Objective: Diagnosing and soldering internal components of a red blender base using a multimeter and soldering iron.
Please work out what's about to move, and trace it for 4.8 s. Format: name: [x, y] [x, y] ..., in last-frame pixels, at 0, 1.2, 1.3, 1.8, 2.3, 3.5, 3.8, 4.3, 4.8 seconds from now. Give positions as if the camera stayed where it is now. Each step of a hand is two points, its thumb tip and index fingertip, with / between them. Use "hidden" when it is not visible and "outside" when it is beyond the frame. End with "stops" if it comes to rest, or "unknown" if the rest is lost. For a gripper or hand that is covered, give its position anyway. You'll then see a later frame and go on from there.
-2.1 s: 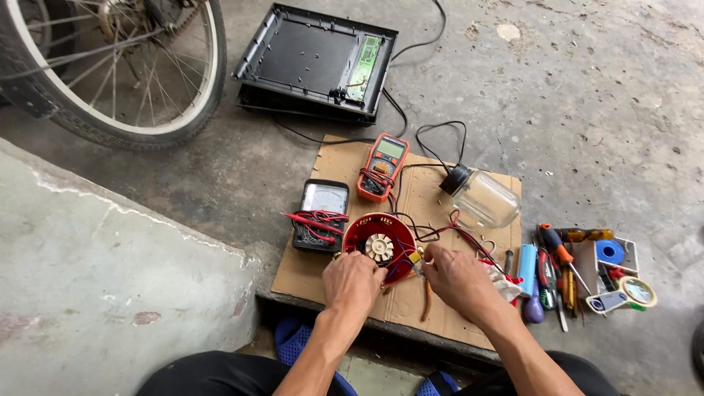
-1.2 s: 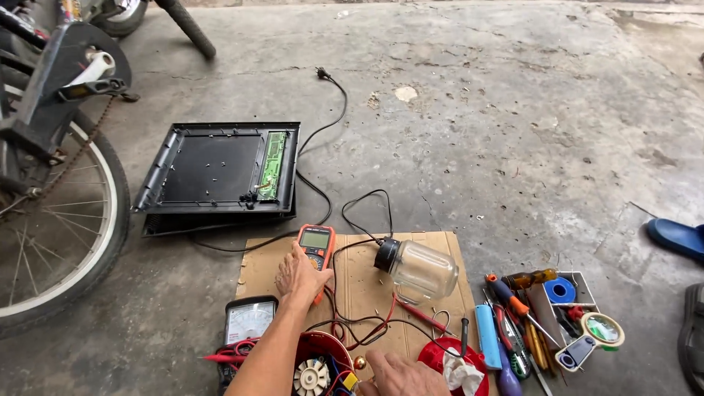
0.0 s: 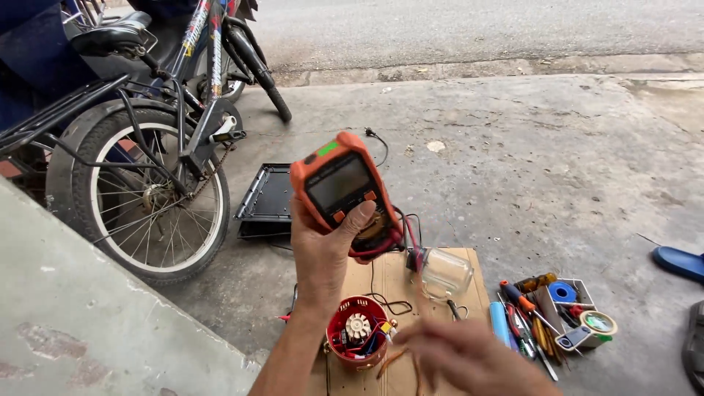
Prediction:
orange digital multimeter: [345, 196] [367, 315] [378, 306] [414, 275] [443, 265] [426, 279] [426, 281] [370, 225] hidden
left hand: [369, 212]/[329, 176] [356, 296]/[362, 271] [371, 286]/[360, 254] [402, 294]/[397, 279] [416, 276]/[403, 298] [376, 294]/[379, 289] [383, 289]/[384, 290] [366, 245]/[391, 264] [297, 182]/[321, 195]
right hand: [420, 348]/[395, 350] [399, 288]/[366, 296] [410, 285]/[378, 288] [453, 261]/[410, 257] [452, 281]/[438, 270] [458, 262]/[415, 248] [456, 262]/[411, 248] [432, 316]/[388, 293] [420, 293]/[427, 299]

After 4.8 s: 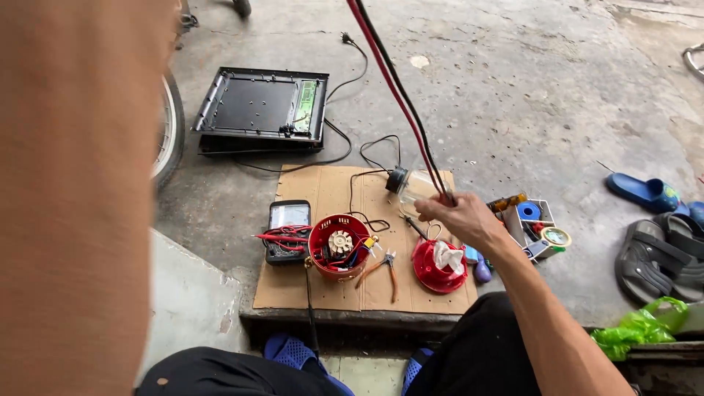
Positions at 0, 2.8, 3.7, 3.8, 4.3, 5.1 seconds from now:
red multimeter probe: hidden hidden [431, 173] [416, 207] [369, 212] [355, 196]
black multimeter probe: [416, 228] [392, 257] [306, 181] [350, 195] [386, 174] [349, 182]
left hand: [332, 10]/[351, 50] [416, 243]/[422, 253] [313, 194]/[321, 185] [357, 183]/[361, 166] [370, 184]/[378, 200] [368, 220]/[358, 243]
right hand: [419, 205]/[423, 213] [451, 289]/[425, 275] [443, 193]/[439, 177] [416, 180]/[403, 175] [373, 197]/[364, 179] [392, 173]/[347, 177]

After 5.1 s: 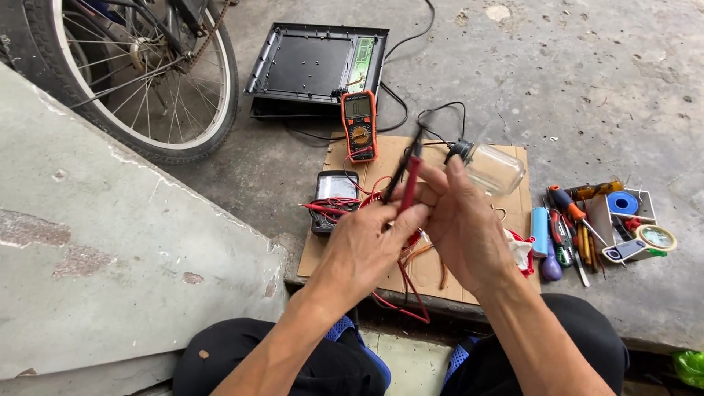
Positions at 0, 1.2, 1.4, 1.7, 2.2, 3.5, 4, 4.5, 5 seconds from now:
red multimeter probe: [410, 187] [428, 178] [418, 174] [375, 203] [371, 244] [366, 248] [370, 297] [349, 285] [331, 275]
black multimeter probe: [403, 167] [457, 190] [453, 198] [467, 209] [443, 247] [428, 232] [424, 266] [452, 285] [476, 302]
left hand: [423, 216]/[410, 236] [402, 233]/[392, 246] [403, 204]/[407, 183] [364, 222]/[371, 221] [361, 266]/[369, 262] [356, 270]/[361, 264] [368, 311]/[369, 267] [218, 342]/[221, 317] [331, 273]/[340, 260]
right hand: [456, 164]/[403, 165] [429, 189]/[422, 177] [427, 184]/[411, 175] [438, 202]/[442, 188] [430, 213]/[407, 207] [410, 217]/[397, 224] [399, 255]/[408, 284] [482, 303]/[446, 280] [465, 298]/[470, 277]

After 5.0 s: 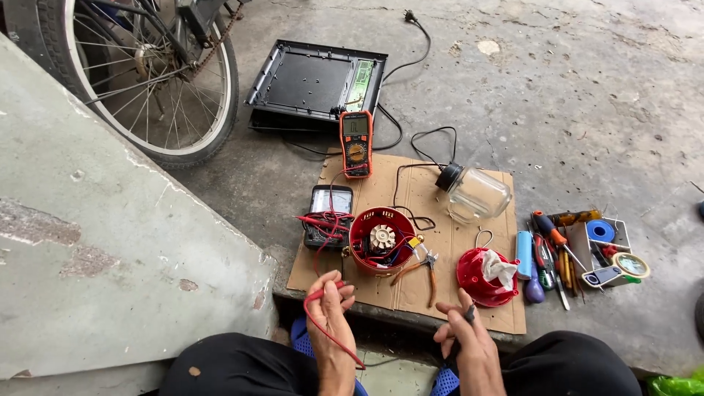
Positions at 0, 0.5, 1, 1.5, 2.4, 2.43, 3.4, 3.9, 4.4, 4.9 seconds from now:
red blender base: [382, 241] [382, 241] [382, 241] [377, 248] [390, 261] [390, 260] [381, 255] [384, 257] [389, 263] [388, 263]
red multimeter probe: [328, 289] [339, 285] [339, 274] [345, 270] [352, 294] [352, 293] [347, 294] [351, 295] stops
black multimeter probe: [466, 320] [442, 280] [461, 307] [426, 296] [422, 274] [421, 274] [392, 285] [396, 288] [412, 294] [405, 295]
left hand: [328, 287]/[337, 275] [329, 272]/[347, 267] [343, 261]/[353, 269] [370, 267]/[371, 279] [379, 293]/[370, 292] [379, 293]/[372, 292] [371, 293]/[359, 281] [374, 295]/[364, 286] [380, 299]/[357, 278] [381, 299]/[357, 277]
right hand: [457, 316]/[461, 296] [442, 294]/[440, 274] [484, 316]/[464, 275] [411, 293]/[419, 273] [414, 274]/[410, 259] [413, 276]/[409, 260] [385, 283]/[384, 282] [390, 287]/[390, 286] [409, 293]/[409, 293] [397, 295]/[398, 292]

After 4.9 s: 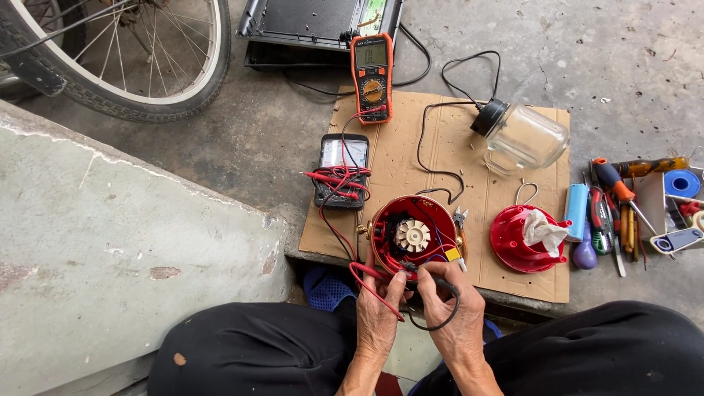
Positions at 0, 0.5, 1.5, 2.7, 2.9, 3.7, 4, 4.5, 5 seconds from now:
red blender base: [412, 236] [411, 235] [404, 220] [440, 211] [440, 213] [423, 218] [424, 218] [430, 222] [435, 224]
red multimeter probe: [373, 273] [373, 273] [372, 260] [395, 255] [395, 259] [378, 265] [377, 263] [387, 267] [391, 270]
black multimeter probe: [431, 277] [434, 274] [449, 249] [461, 256] [465, 256] [469, 252] [461, 255] [456, 268] [517, 294]
left hand: [402, 277]/[376, 247] [402, 275]/[378, 247] [398, 259]/[394, 256] [427, 248]/[394, 230] [426, 251]/[394, 235] [396, 250]/[377, 239] [398, 250]/[382, 241] [409, 256]/[386, 239] [418, 258]/[391, 242]
right hand: [422, 276]/[423, 273] [427, 273]/[429, 272] [443, 248]/[444, 243] [462, 255]/[455, 252] [456, 257]/[456, 248] [463, 259]/[464, 246] [455, 259]/[454, 251] [451, 267]/[448, 262] [499, 265]/[489, 268]

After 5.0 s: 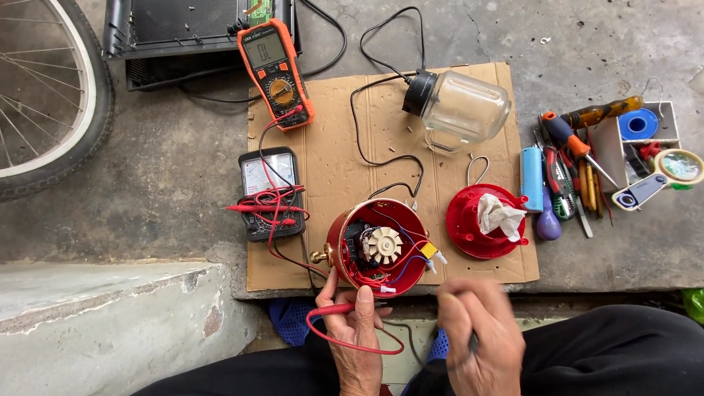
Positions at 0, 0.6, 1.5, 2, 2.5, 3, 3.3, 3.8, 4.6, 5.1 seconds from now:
red blender base: [377, 247] [377, 246] [377, 244] [375, 245] [353, 244] stops
red multimeter probe: [339, 309] [346, 308] [348, 308] [344, 308] [319, 303] [301, 319] [291, 334] [281, 333] [282, 325] [291, 317]
black multimeter probe: [470, 335] [398, 308] [397, 298] [398, 298] [439, 311] [448, 301] [435, 333] [443, 347] [412, 266] [414, 258]
left hand: [364, 292]/[336, 271] [371, 293]/[342, 273] [375, 294]/[342, 273] [370, 293]/[341, 271] [329, 288]/[326, 268] [317, 309]/[304, 285] [299, 328]/[291, 294] [278, 328]/[301, 298] [288, 306]/[287, 283] [289, 309]/[305, 280]
right hand: [446, 302]/[436, 305] [405, 305]/[388, 273] [397, 304]/[380, 277] [397, 306]/[381, 278] [435, 293]/[420, 277] [425, 329]/[432, 317] [425, 349]/[433, 337] [428, 362]/[432, 341] [422, 289]/[422, 258] [408, 270]/[424, 255]

